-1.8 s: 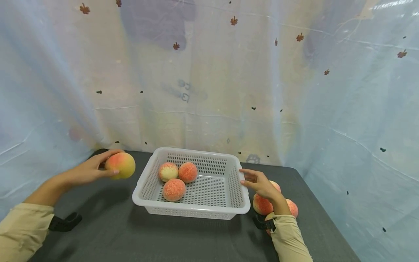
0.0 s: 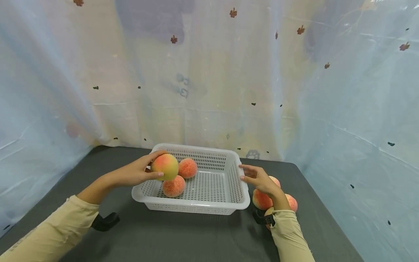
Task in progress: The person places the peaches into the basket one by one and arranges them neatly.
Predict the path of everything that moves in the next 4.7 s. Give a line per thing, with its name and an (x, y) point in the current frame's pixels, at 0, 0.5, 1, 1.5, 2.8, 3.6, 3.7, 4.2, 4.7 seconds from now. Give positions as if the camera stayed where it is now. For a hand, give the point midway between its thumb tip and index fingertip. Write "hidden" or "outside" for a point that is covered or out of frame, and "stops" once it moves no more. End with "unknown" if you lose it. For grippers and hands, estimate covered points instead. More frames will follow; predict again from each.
large yellow-orange peach: (165, 167) (184, 178) (193, 187) (190, 192) (184, 195) stops
left hand: (164, 164) (185, 176) (192, 185) (190, 190) (180, 185) (175, 164) (173, 161) (155, 151) (147, 159)

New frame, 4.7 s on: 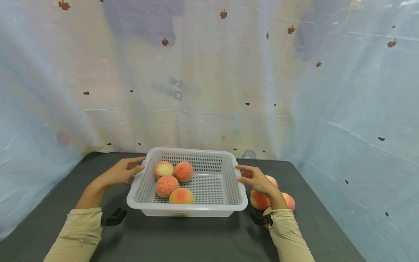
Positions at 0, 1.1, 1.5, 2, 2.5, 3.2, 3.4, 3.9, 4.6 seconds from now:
pale yellow and pink peach: (284, 204) (284, 204) (284, 204) (284, 204) (284, 204) (283, 203) (283, 202) (287, 198) (285, 181)
right hand: (233, 174) (256, 178) (265, 178) (277, 183) (282, 195) (282, 200) (281, 200) (286, 195) (283, 179)

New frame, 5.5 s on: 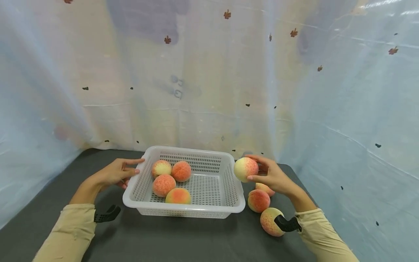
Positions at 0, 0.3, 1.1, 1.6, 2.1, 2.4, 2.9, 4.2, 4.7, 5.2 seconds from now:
pale yellow and pink peach: (246, 170) (237, 172) (222, 176) (210, 188) (205, 193) (204, 195) (205, 197) stops
right hand: (244, 169) (234, 170) (218, 175) (205, 186) (199, 193) (199, 195) (200, 196) (200, 197) (202, 191) (233, 164)

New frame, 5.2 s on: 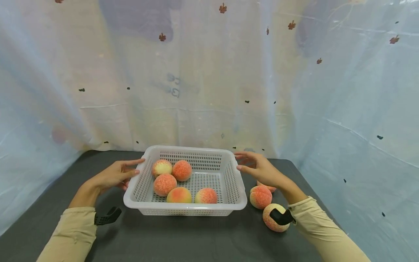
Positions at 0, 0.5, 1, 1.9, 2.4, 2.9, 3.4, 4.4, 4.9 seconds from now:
pink-orange peach: (266, 184) (266, 184) (266, 184) (261, 181) (259, 180) (263, 173) (261, 165) (243, 162) (231, 166)
right hand: (233, 161) (263, 166) (271, 181) (262, 178) (259, 178) (262, 171) (259, 162) (242, 160) (230, 163)

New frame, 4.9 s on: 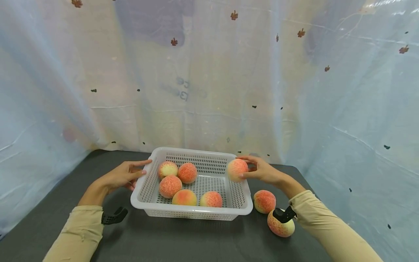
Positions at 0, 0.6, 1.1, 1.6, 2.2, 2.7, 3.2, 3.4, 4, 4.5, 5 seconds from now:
pink-orange peach: (237, 170) (217, 174) (205, 180) (199, 179) (201, 181) (197, 185) stops
right hand: (235, 167) (215, 171) (202, 177) (197, 175) (198, 179) (197, 184) (198, 185) (200, 184) (213, 170) (241, 164) (256, 172)

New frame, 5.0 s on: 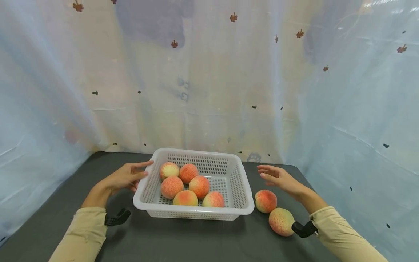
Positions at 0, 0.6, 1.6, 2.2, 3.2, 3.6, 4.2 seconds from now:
red-topped peach: (266, 201) (266, 201) (266, 200) (266, 199) (266, 186) (264, 178) (256, 167)
right hand: (257, 172) (261, 183) (258, 198) (258, 199) (261, 184) (260, 176) (251, 164)

